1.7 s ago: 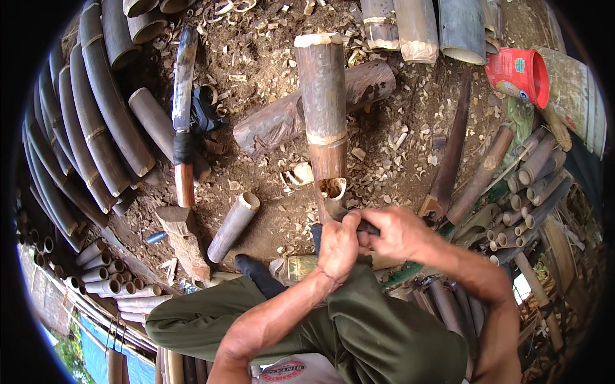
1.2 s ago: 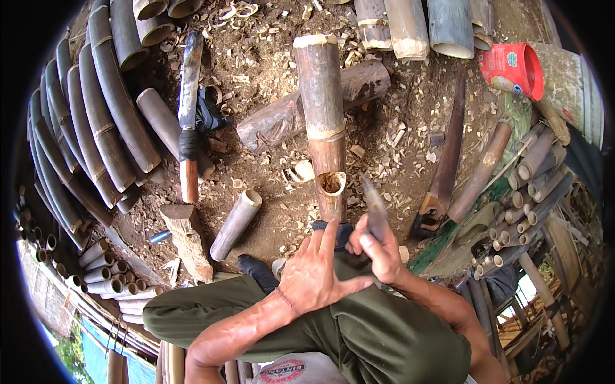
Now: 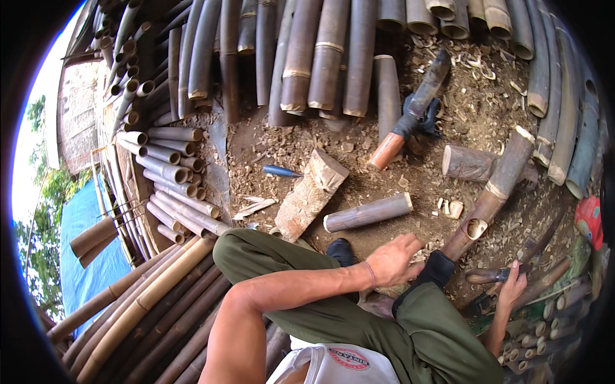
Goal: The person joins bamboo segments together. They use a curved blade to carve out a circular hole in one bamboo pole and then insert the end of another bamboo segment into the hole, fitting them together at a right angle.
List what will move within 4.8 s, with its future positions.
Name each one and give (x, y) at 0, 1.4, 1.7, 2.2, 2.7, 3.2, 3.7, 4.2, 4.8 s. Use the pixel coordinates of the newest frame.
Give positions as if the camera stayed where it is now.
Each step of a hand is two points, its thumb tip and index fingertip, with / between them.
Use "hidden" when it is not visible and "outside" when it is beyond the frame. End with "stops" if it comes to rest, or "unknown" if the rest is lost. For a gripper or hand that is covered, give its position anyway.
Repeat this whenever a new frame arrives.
curved carving knife: (502, 275) hidden (491, 344) stops
blue-handled chisel: (286, 173) (332, 142) (495, 298) hidden (528, 343) (460, 233) (458, 225) hidden hidden
thick bamboo mallet: (405, 289) (405, 289) (405, 289) (405, 289) (405, 289) (405, 289) (500, 360) (517, 324) (509, 323)
left hand: (419, 266)/(420, 247) (340, 148)/(321, 108) (465, 293)/(506, 272) (385, 209)/(402, 194) (493, 299)/(525, 293) (463, 211)/(467, 192) (454, 198)/(451, 192) (469, 214)/(467, 198) (476, 225)/(480, 210)
right hand: (516, 262)/(509, 268) (475, 272)/(497, 253) (489, 296)/(499, 275) unknown

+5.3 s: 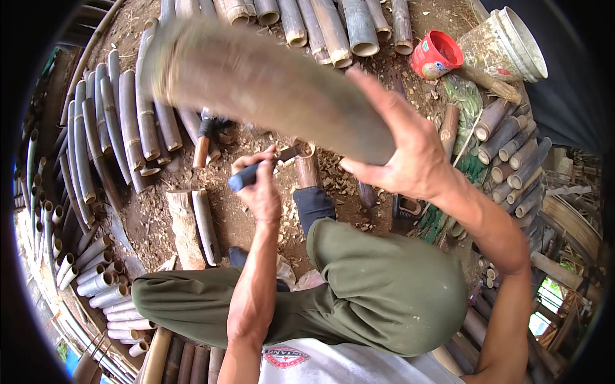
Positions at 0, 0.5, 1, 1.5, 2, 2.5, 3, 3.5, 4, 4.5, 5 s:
blue-handled chisel: (266, 166) (271, 160) (270, 159) (291, 153) (312, 148) (282, 145) (332, 118) (298, 131) (287, 133) (276, 136) (291, 140)
thick bamboo mallet: (293, 101) (356, 79) (262, 98) (245, 138) (323, 120) (319, 110) (429, 152) (342, 132) (286, 129) (354, 111) (362, 113)
left hand: (264, 160)/(255, 158) (274, 158)/(266, 152) (276, 153)/(268, 148) (292, 148)/(287, 141) (320, 139)/(323, 129) (304, 129)/(300, 130) (339, 130)/(342, 105) (313, 141)/(318, 123) (276, 150)/(279, 138) (291, 141)/(286, 127) (310, 149)/(309, 135)
right hand: (352, 161)/(356, 73) (364, 147)/(385, 43) (350, 149)/(347, 39) (322, 134)/(276, 95) (376, 168)/(378, 96) (382, 178)/(398, 106) (438, 206)/(440, 166) (383, 193)/(419, 138) (364, 181)/(394, 124) (390, 173)/(425, 111) (392, 175)/(425, 116)

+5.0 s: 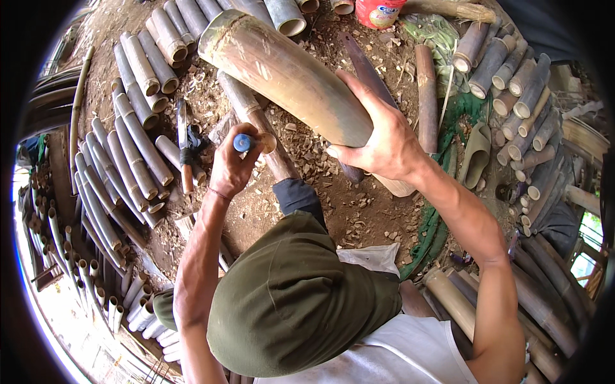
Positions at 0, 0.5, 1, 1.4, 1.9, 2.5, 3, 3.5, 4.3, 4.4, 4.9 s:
blue-handled chisel: (247, 143) (264, 161) (255, 117) (255, 119) (233, 136) (211, 154) (220, 184) stops
thick bamboo mallet: (307, 91) (345, 87) (352, 94) (289, 98) (247, 108) hidden hidden hidden hidden hidden hidden
short bamboo tube: (223, 256) (223, 256) (223, 256) (223, 256) (223, 256) (223, 256) (212, 245) (202, 214) (219, 150) (222, 149) (221, 156)
left hand: (263, 147)/(256, 134) (277, 157)/(270, 141) (276, 126)/(260, 109) (273, 122)/(263, 109) (255, 146)/(251, 136) (229, 152)/(216, 158) (221, 221)/(207, 222) (233, 202)/(219, 180) (262, 147)/(243, 117) (264, 148)/(246, 118) (263, 151)/(244, 122)
right hand: (335, 146)/(344, 69) (346, 136)/(364, 67) (348, 134)/(362, 68) (330, 143)/(332, 73) (315, 150)/(283, 88) unknown

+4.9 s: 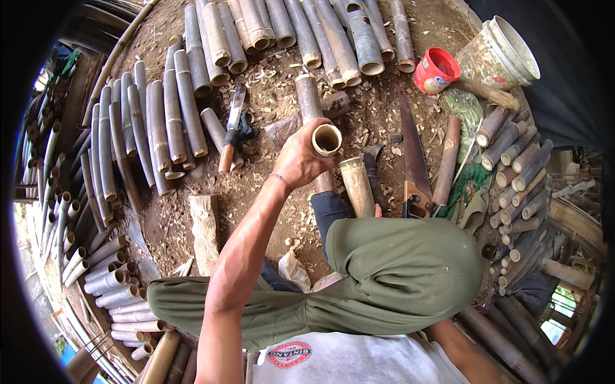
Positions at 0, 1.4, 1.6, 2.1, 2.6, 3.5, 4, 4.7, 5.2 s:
curved carving knife: (373, 177) (373, 177) (373, 177) (373, 177) (373, 177) (373, 177) (373, 177) (373, 177) (380, 162)
thick bamboo mallet: hidden (399, 128) (348, 145) (366, 141) (431, 131) (374, 155) (397, 202) (383, 239) (383, 239)
short bamboo tube: (326, 143) (323, 145) (323, 146) (322, 148) (323, 150) (322, 152) (332, 148) (335, 148) (305, 162)
left hand: (338, 158)/(331, 127) (347, 154)/(347, 131) (344, 152)/(347, 126) (343, 164)/(349, 135) (348, 163)/(354, 137) (337, 168)/(341, 144) (308, 165)/(306, 146) (309, 170)/(301, 160) (282, 168)/(279, 166)

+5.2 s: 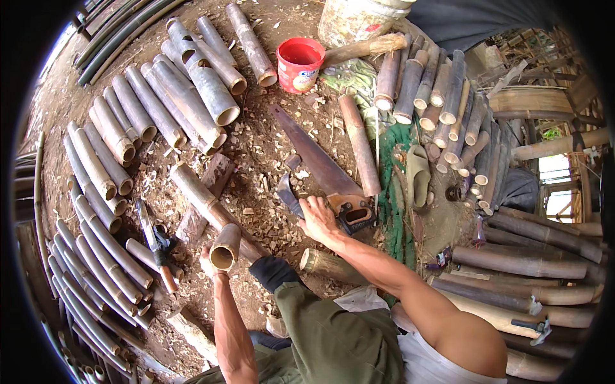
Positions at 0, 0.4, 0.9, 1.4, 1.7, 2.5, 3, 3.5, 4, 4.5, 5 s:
curved carving knife: (291, 200) (302, 208) stops
thick bamboo mallet: (332, 268) (335, 268) (394, 234) (395, 228) (400, 198) stops
short bamboo tube: (226, 248) (227, 244) (227, 244) (227, 244) (220, 242) (190, 276) (172, 289) (180, 281) (188, 280) (201, 283) (201, 282)
brown bamboo pole with one carved hole: (211, 208) (211, 208) (211, 208) (211, 208) (208, 214) (223, 213) (194, 249) (196, 234) (191, 237) (199, 242) (199, 243)
grey-tan bamboo pole: (190, 101) (190, 101) (190, 101) (190, 101) (190, 101) (190, 101) (182, 96) (173, 97) stops
blue-grey bamboo pole with several holes: (203, 74) (203, 74) (203, 74) (203, 74) (203, 74) (203, 74) (203, 74) (203, 74) (203, 74) (203, 74) (190, 75)
left hand: (220, 247)/(217, 246) (252, 262)/(249, 263) (241, 269)/(238, 272) (248, 269)/(246, 268) (277, 256)/(249, 258) (304, 264)/(263, 260) (270, 280)/(270, 277) (266, 280)/(267, 278) (266, 282)/(269, 284) (272, 287)/(278, 290) (270, 286)/(276, 288)
right hand: (306, 220)/(306, 202) (335, 277)/(344, 257) (381, 222)/(399, 214) (385, 214)/(406, 205) (367, 215)/(382, 193) (256, 244)/(254, 230) (219, 176)/(209, 153) (189, 150)/(182, 143) (235, 83)/(251, 69) (240, 65)/(253, 59) (216, 145)/(208, 118)

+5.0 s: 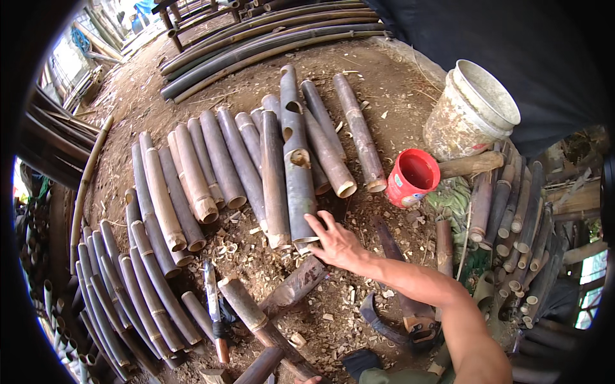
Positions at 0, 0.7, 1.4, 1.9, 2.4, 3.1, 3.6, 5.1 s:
short bamboo tube: (259, 368) (259, 369) (276, 374) (290, 364) (312, 341) (345, 310) stops
brown bamboo pole with one carved hole: (262, 326) (266, 323) (279, 324) (286, 314) (289, 304) (295, 302) (291, 317) (291, 317)
blue-grey bamboo pole with several holes: (297, 156) (347, 110) (305, 143) stops
mottled brown bamboo pole: (359, 132) (359, 132) (359, 132) (360, 121) (338, 143) (344, 203) (341, 214) (357, 152)
purple-brown bamboo pole: (142, 307) (142, 307) (142, 307) (142, 307) (142, 307) (142, 307) (142, 306) (237, 309)
left hand: (317, 376)/(323, 378) (320, 376)/(327, 378) (329, 374)/(327, 369) (334, 371)/(328, 360) (340, 362)/(332, 354) (330, 357)/(311, 355) (185, 335)/(155, 335) (287, 347)/(279, 326)
right hand: (313, 247)/(310, 217) (411, 147)/(407, 134) (369, 160)/(361, 144) (378, 131)/(374, 119) (379, 168)/(371, 177) (400, 239)/(388, 254) (408, 262)/(394, 277) (314, 375)/(311, 337)

